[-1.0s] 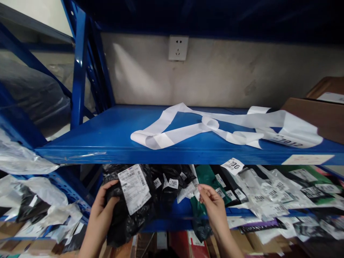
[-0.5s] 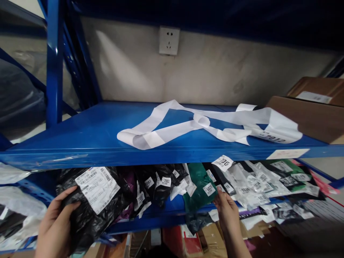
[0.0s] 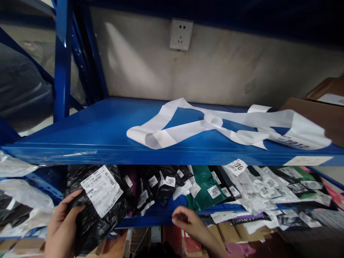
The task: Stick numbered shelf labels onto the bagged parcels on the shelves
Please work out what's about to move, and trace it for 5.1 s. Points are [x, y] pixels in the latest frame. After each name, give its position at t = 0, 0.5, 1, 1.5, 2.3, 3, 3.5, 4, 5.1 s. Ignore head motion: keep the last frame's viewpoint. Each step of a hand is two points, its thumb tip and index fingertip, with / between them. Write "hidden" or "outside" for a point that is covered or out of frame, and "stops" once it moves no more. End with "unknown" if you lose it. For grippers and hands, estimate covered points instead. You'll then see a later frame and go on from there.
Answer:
black bagged parcel with large white shipping label: [97, 203] [95, 231] [85, 243] [85, 238] [87, 246] outside [97, 254] [98, 252] [123, 242]
left hand: [84, 201]/[82, 190] [85, 240]/[86, 232] [79, 248]/[80, 237] [80, 245]/[82, 233] [79, 253]/[84, 240] outside/[91, 251] outside/[95, 252] [89, 257]/[98, 248] [131, 213]/[128, 204]
right hand: [172, 218]/[174, 219] [158, 230]/[157, 225] [157, 236]/[156, 233] [157, 236]/[156, 233] [157, 234]/[157, 231] [155, 233]/[156, 230] [153, 232]/[156, 232] [150, 231]/[156, 232] [240, 169]/[239, 171]

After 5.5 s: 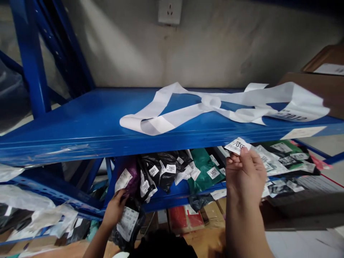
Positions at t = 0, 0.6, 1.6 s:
white number label 7005: [238, 146] [245, 177] [215, 184]
left hand: [127, 195]/[129, 193] [143, 190]/[136, 183] [160, 194]/[161, 190]
right hand: [242, 147]/[243, 153] [252, 182]/[259, 186] [224, 197]/[221, 187]

